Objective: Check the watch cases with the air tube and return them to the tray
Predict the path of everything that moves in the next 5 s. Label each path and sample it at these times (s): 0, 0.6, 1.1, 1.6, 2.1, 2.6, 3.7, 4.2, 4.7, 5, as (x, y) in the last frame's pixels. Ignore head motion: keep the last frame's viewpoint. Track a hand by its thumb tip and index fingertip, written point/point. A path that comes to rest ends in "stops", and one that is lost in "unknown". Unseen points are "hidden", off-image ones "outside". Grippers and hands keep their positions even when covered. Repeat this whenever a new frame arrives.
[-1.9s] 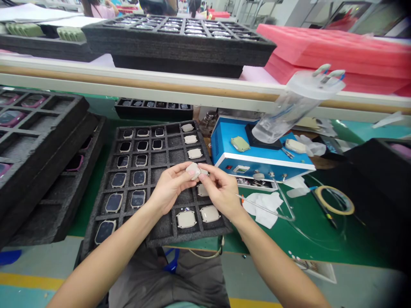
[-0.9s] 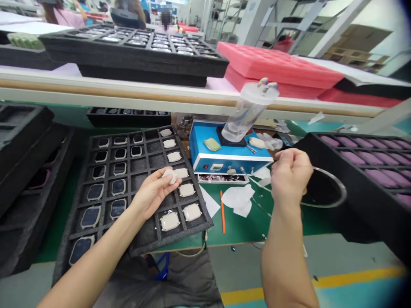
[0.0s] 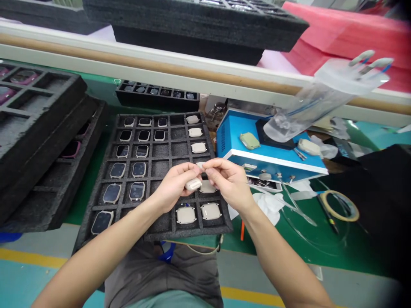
beige watch case: (193, 184) (197, 190) (189, 179) (188, 179) (191, 181) hidden (196, 185) (191, 187) (198, 173) (193, 166)
clear air tube: (292, 208) (287, 230) (271, 241) (271, 243) (285, 212) (303, 207) (290, 234) (270, 246) (283, 240) (293, 235)
left hand: (204, 169)/(200, 175) (207, 170)/(202, 182) (196, 163)/(195, 167) (194, 167)/(192, 168) (192, 168)/(191, 166) (209, 177)/(205, 168) (197, 164)/(197, 152) (190, 160)/(192, 158) (198, 162)/(193, 156) (208, 172)/(198, 157)
right hand: (205, 167)/(203, 166) (207, 168)/(204, 172) (197, 179)/(196, 184) (197, 181)/(190, 179) (191, 180)/(193, 173) (201, 174)/(201, 177) (205, 176)/(194, 181) (192, 184)/(191, 183) (206, 169)/(199, 170) (220, 158)/(211, 161)

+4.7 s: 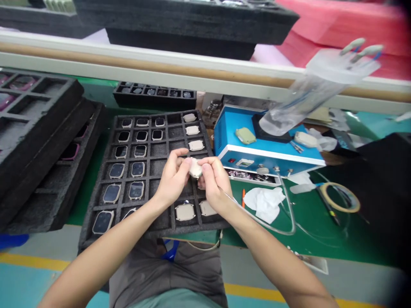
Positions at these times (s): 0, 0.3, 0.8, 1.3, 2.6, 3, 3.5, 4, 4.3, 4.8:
beige watch case: (195, 169) (190, 162) (184, 163) (188, 165) (194, 162) stops
clear air tube: (279, 231) (289, 226) (275, 224) (263, 218) (262, 197) (264, 198) (274, 203) (275, 203) (277, 203) (282, 206)
left hand: (195, 159)/(190, 153) (204, 167)/(195, 154) (202, 174)/(187, 153) (202, 172)/(193, 157) (200, 169)/(201, 160) (200, 170)/(201, 160) (201, 167)/(199, 157) stops
right hand: (203, 165)/(196, 167) (216, 154)/(207, 157) (215, 159)/(204, 166) (208, 163)/(202, 151) (209, 167)/(203, 165) (208, 168)/(203, 165) (207, 165)/(201, 163) (206, 165)/(200, 164) (207, 165)/(201, 164) (216, 164)/(207, 162)

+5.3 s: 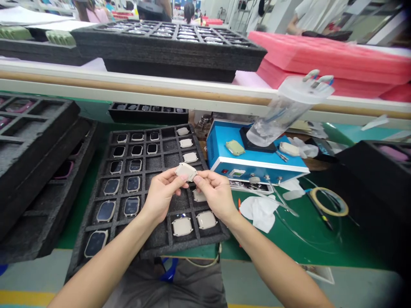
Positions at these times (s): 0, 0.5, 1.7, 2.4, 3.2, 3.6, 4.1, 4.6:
beige watch case: (186, 172) (165, 165) (188, 183) (192, 186) (188, 184) (187, 178) (184, 173) (179, 169)
clear air tube: (273, 200) (281, 200) (276, 229) (285, 211) (280, 209) (342, 231) (381, 218) (293, 243)
left hand: (191, 176)/(189, 171) (169, 161)/(167, 164) (185, 185)/(191, 178) (190, 187)/(195, 181) (192, 187)/(190, 167) (191, 181)/(190, 173) (192, 175)/(187, 169) (187, 171)/(184, 168)
right hand: (194, 176)/(192, 181) (209, 180)/(209, 183) (194, 182)/(192, 183) (191, 185)/(195, 182) (204, 175)/(201, 176) (283, 153)/(266, 164) (296, 159)/(297, 160) (219, 175)/(217, 176)

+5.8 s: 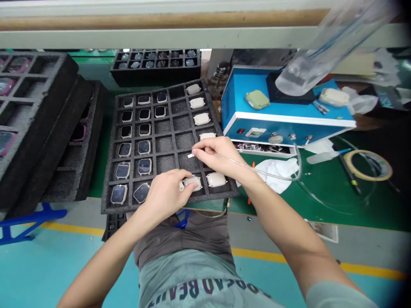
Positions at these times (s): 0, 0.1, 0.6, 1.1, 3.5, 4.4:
beige watch case: (182, 186) (184, 187) (164, 168) (159, 171) hidden (189, 139)
beige watch case: (193, 183) (194, 183) (181, 159) (178, 162) (190, 179) (190, 179)
clear air tube: (283, 177) (289, 182) (290, 184) (298, 174) (278, 184) (259, 159)
left hand: (194, 184)/(190, 184) (195, 187)/(193, 185) (184, 158)/(179, 154) (185, 166)/(181, 163) unknown
right hand: (195, 152)/(193, 154) (198, 145)/(197, 151) (191, 162)/(185, 163) (207, 149)/(205, 154) (207, 134)/(204, 142) (202, 137)/(198, 135)

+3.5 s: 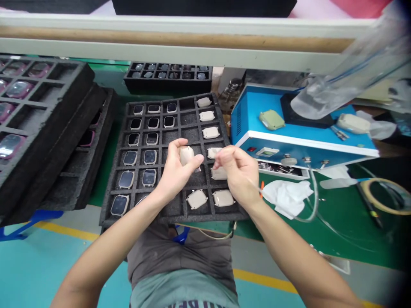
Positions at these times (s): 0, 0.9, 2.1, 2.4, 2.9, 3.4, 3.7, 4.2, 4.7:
clear air tube: (302, 220) (280, 188) (281, 189) (291, 192) stops
right hand: (221, 154)/(215, 159) (215, 155)/(210, 152) (213, 156)/(207, 153) stops

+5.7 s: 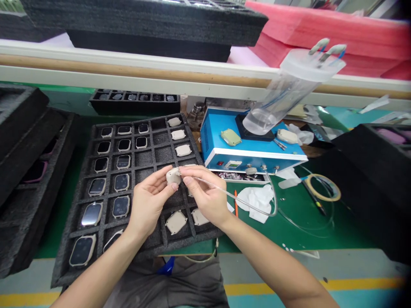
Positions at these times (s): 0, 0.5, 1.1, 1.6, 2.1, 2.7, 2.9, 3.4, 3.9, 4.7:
beige watch case: (176, 222) (176, 222) (176, 222) (176, 222) (181, 221) (184, 228) (161, 212) (164, 181) (163, 183) (165, 189)
clear air tube: (258, 210) (259, 211) (259, 211) (286, 188) (269, 191) (259, 181) (261, 178) (270, 197) stops
left hand: (182, 184)/(173, 166) (182, 183)/(173, 166) (181, 183)/(172, 166) (168, 169)/(174, 164) (180, 230)/(176, 218) (178, 237)/(180, 231) (170, 213)/(165, 208) (166, 184)/(161, 176) (167, 185)/(161, 177) (167, 183)/(168, 184)
right hand: (186, 177)/(179, 176) (186, 177)/(179, 176) (186, 178)/(179, 176) (211, 173)/(199, 170) (176, 191)/(179, 189) (173, 193)/(175, 193) (173, 196)/(174, 195) (177, 181)/(180, 181) (174, 185)/(176, 186) (185, 180)/(192, 179)

